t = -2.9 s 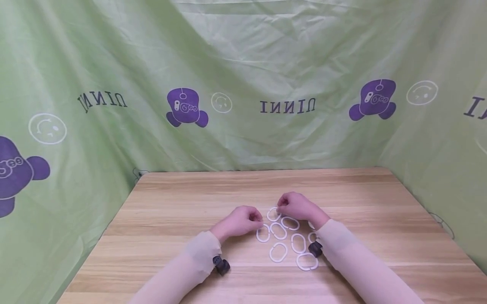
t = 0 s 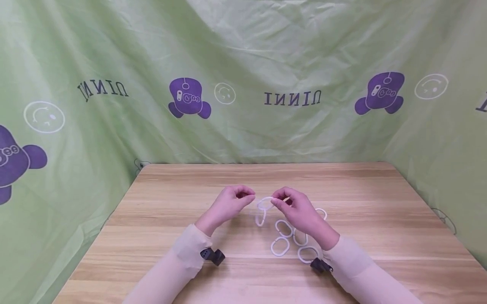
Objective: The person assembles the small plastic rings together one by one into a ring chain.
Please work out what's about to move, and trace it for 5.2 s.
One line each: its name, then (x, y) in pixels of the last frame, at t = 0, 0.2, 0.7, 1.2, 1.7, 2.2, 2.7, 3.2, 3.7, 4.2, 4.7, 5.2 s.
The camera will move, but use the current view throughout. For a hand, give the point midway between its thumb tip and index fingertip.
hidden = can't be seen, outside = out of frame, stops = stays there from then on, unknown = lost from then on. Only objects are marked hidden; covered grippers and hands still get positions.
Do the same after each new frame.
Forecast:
white plastic ring: (294, 217) (294, 217) (294, 217) (294, 217) (294, 217) (294, 216) (289, 207) (282, 200) (274, 198) (272, 198) (269, 194) (264, 190)
left hand: (255, 198) (257, 199) (259, 201) (257, 198) (257, 199) (255, 198) (256, 199) (256, 200) (259, 203) (260, 203) (262, 205) (257, 199)
right hand: (272, 201) (272, 198) (273, 197) (285, 203) (295, 213) (293, 212) (289, 202) (285, 195) (278, 192) (275, 193) stops

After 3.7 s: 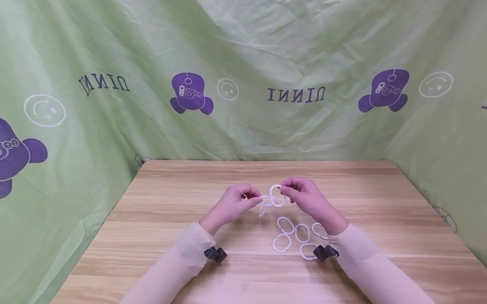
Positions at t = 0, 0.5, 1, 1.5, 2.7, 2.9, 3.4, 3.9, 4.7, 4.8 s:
white plastic ring: (268, 200) (270, 200) (269, 201) (263, 202) (261, 203) (262, 202) (263, 203) (261, 204) (262, 208) (262, 208)
white plastic ring: (277, 196) (275, 195) (272, 191) (267, 188) (266, 190) (266, 190) (267, 192) (266, 193) (268, 198) (269, 198)
white plastic ring: (285, 225) (285, 225) (285, 225) (285, 225) (285, 225) (285, 225) (287, 224) (283, 215) (278, 197) (277, 196)
right hand: (280, 190) (278, 190) (276, 189) (274, 189) (284, 218) (283, 220) (284, 218) (282, 209) (280, 190) (279, 190)

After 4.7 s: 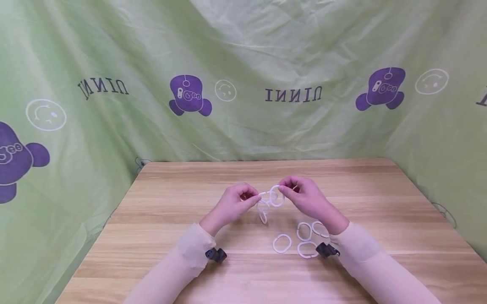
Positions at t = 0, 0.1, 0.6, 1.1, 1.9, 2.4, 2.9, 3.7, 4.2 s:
white plastic ring: (262, 208) (262, 207) (264, 210) (270, 211) (269, 217) (264, 215) stops
white plastic ring: (277, 196) (276, 196) (274, 194) (273, 194) (269, 191) stops
right hand: (279, 189) (278, 189) (277, 188) (276, 188) (274, 187) (273, 187) (277, 194) (312, 194) (324, 208)

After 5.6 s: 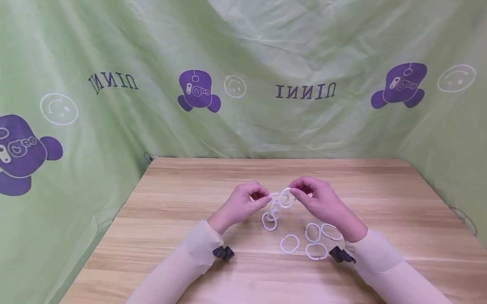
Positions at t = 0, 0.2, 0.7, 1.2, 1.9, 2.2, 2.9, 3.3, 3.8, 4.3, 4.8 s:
white plastic ring: (278, 198) (279, 199) (281, 202) (280, 207) (271, 205) (268, 204) (266, 202) (266, 201) (266, 202) (268, 206) hidden
white plastic ring: (287, 198) (286, 198) (285, 197) (282, 194) (275, 191) (274, 193) (273, 188) (273, 188) (274, 191) (275, 196) (279, 200)
white plastic ring: (313, 232) (313, 232) (313, 232) (313, 232) (313, 232) (313, 232) (313, 232) (317, 236) (294, 215) (284, 202) (283, 201)
left hand: (271, 200) (272, 201) (274, 205) (273, 200) (267, 195) (267, 193) (265, 191) (265, 191) (265, 193) (268, 197) (272, 201)
right hand: (291, 191) (290, 192) (289, 191) (288, 188) (283, 189) (286, 194) (312, 223) (315, 229) (295, 208) (288, 197) (287, 195)

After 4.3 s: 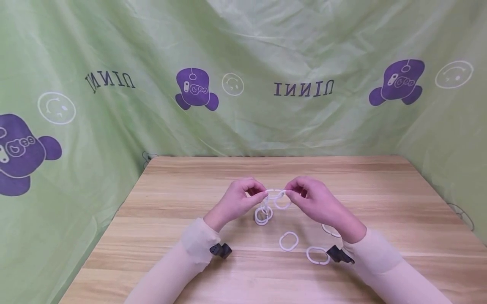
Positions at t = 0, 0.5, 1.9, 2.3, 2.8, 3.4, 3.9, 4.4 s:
white plastic ring: (274, 194) (277, 198) (272, 206) (273, 206) (273, 204) (272, 207) (272, 206) hidden
white plastic ring: (282, 200) (282, 199) (277, 192) (277, 194) (278, 193) (279, 196) (280, 196) (280, 200)
white plastic ring: (332, 230) (332, 230) (332, 230) (332, 230) (332, 230) (332, 230) (304, 212) (288, 198)
right hand: (287, 195) (286, 193) (284, 188) (298, 195) (323, 215) (327, 224) (304, 204) (293, 191)

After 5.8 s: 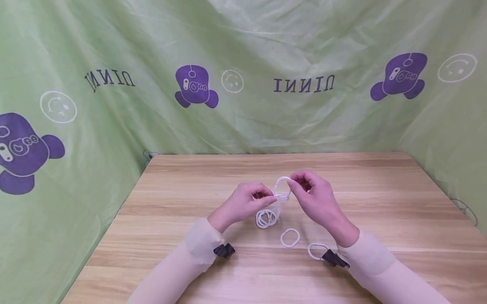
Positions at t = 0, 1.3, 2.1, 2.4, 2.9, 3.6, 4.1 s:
white plastic ring: (281, 199) (268, 200) (270, 200) (269, 201) hidden hidden hidden
white plastic ring: (290, 237) (290, 237) (287, 236) (282, 221) (283, 203) (284, 197) (283, 196)
left hand: (275, 201) (268, 188) (268, 190) (268, 190) (272, 195) (275, 198) (274, 199)
right hand: (289, 182) (284, 207) (290, 228) (285, 215) (289, 198) (290, 192) (289, 190)

